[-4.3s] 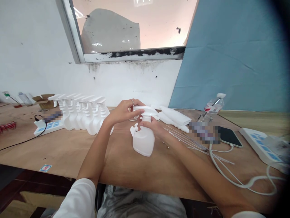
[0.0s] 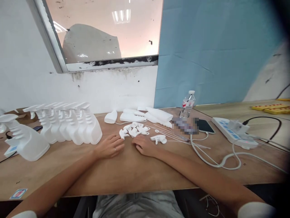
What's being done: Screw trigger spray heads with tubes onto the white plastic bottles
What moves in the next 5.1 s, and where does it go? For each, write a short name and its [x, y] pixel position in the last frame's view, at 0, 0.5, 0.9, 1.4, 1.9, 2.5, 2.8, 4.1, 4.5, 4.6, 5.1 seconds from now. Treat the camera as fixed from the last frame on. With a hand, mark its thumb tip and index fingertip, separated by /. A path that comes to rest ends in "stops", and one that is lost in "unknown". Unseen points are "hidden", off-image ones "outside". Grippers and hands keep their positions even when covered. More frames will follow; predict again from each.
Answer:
white trigger spray head: [123, 134] [122, 138] [125, 138] [126, 141] [127, 142] [128, 143] stops
thin plastic dip tube: hidden hidden hidden hidden hidden hidden hidden [141, 134] [146, 116] [145, 119] [144, 121]
left hand: [118, 148]/[123, 145] [125, 141]/[125, 135] [127, 140]/[126, 137] [129, 142]/[129, 136] [126, 144]/[129, 138] [128, 146]/[131, 140] [128, 147]/[129, 142] [129, 147]/[131, 138] stops
right hand: [137, 145]/[132, 146] [136, 140]/[132, 136] [135, 140]/[134, 139] [133, 139]/[127, 139] [131, 146]/[127, 139] [132, 145]/[128, 142] [133, 145]/[128, 140] [139, 133]/[140, 134] [136, 133]/[136, 134] [133, 135]/[133, 136] [131, 136]/[132, 137]

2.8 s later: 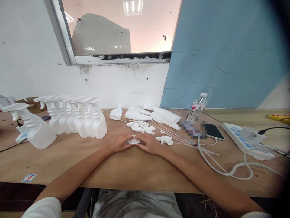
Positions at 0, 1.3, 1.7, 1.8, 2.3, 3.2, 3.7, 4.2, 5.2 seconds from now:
white plastic bottle: [116, 113] [116, 113] [116, 113] [116, 113] [116, 113] [116, 113] [116, 113] [116, 113] [127, 117]
white trigger spray head: [134, 141] [135, 141] [135, 141] [135, 141] [135, 142] [135, 142] [134, 142] [136, 149] [147, 124]
thin plastic dip tube: hidden [147, 133] [155, 115] [154, 118] [152, 120] [150, 119] [146, 121] [142, 130] [160, 103]
left hand: [133, 145]/[135, 140] [134, 145]/[136, 136] [134, 145]/[137, 136] [134, 146]/[138, 136] [134, 146]/[138, 136] [134, 146]/[138, 135] [135, 146]/[137, 139] [124, 122]/[125, 119] unknown
right hand: [138, 143]/[134, 138] [146, 131]/[147, 132] [143, 131]/[142, 133] [140, 134]/[139, 135] [138, 134]/[138, 136] [137, 133]/[138, 137] [135, 135]/[136, 138] [138, 136]/[141, 141] [149, 126]/[148, 119]

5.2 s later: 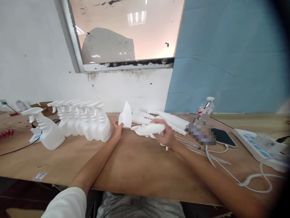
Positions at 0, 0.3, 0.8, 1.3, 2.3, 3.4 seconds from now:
white plastic bottle: [131, 122] [135, 123] [139, 128] [146, 133] [142, 136] [141, 135]
white trigger spray head: [150, 129] [226, 69] [225, 68] [158, 97] [141, 109] [140, 111]
thin plastic dip tube: [163, 108] [172, 94] [172, 97] hidden hidden hidden
right hand: [152, 131]/[151, 123] [207, 81]/[209, 82] [213, 80]/[211, 84] [156, 103]/[156, 99] [143, 115]/[140, 114] [139, 115]/[140, 112]

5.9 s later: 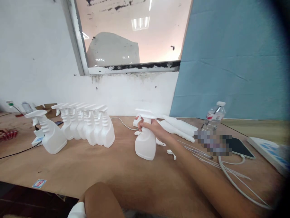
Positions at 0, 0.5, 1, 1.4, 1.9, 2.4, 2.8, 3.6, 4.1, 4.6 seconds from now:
white plastic bottle: [145, 144] [145, 142] [141, 140] [129, 154] [71, 145] [60, 140] stops
white trigger spray head: [145, 115] [145, 113] [141, 112] [124, 124] [55, 119] [43, 116] stops
white trigger spray head: hidden hidden hidden hidden hidden hidden hidden [140, 132] [140, 135] [141, 142]
right hand: [140, 123]/[135, 118] [140, 123]/[136, 118] [137, 136]/[134, 128] [128, 169]/[122, 154] [148, 171]/[140, 157] [148, 167]/[142, 162] [162, 140]/[158, 143] [166, 143]/[160, 143] [163, 144]/[162, 144] [162, 139]/[161, 141]

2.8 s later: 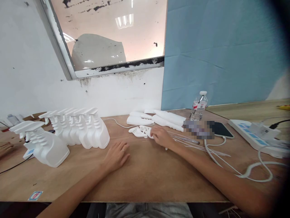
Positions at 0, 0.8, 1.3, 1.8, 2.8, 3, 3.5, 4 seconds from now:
white trigger spray head: hidden hidden [149, 135] [149, 139] [147, 150] stops
white trigger spray head: hidden [134, 131] [134, 134] [135, 140] [126, 140] stops
left hand: [128, 154]/[130, 147] [131, 136]/[133, 130] [132, 137]/[133, 132] [138, 141]/[136, 137] [146, 153]/[144, 144] [145, 153]/[142, 143] [143, 154]/[142, 149] [143, 152]/[143, 150]
right hand: [155, 135]/[152, 139] [159, 138]/[154, 139] [157, 139]/[156, 139] [154, 135]/[154, 137] [149, 148]/[142, 147] [148, 152]/[142, 146] [148, 155]/[142, 148] [148, 153]/[143, 149]

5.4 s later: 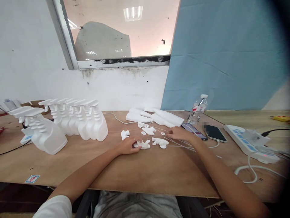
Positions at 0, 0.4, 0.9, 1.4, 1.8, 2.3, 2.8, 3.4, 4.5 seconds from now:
white trigger spray head: [143, 145] [143, 144] [142, 144] [141, 144] [140, 144] [140, 144] [140, 143] [165, 125] [176, 117]
thin plastic dip tube: [181, 140] [183, 147] [167, 138] [163, 126] [148, 122] [147, 121] [139, 130] hidden [156, 119]
left hand: [140, 148]/[141, 142] [141, 148]/[142, 141] [142, 149]/[143, 143] [142, 150]/[141, 143] [142, 148]/[136, 147] [142, 148]/[136, 147] [143, 146]/[139, 144] [138, 121]/[141, 114] [132, 125]/[129, 116]
right hand: [166, 135]/[172, 138] [165, 126]/[162, 123] [154, 126]/[149, 127] [143, 137]/[142, 143] [139, 136]/[142, 143] [140, 136]/[143, 142] [140, 140]/[139, 139] [165, 120]/[167, 121] [177, 117]/[178, 117]

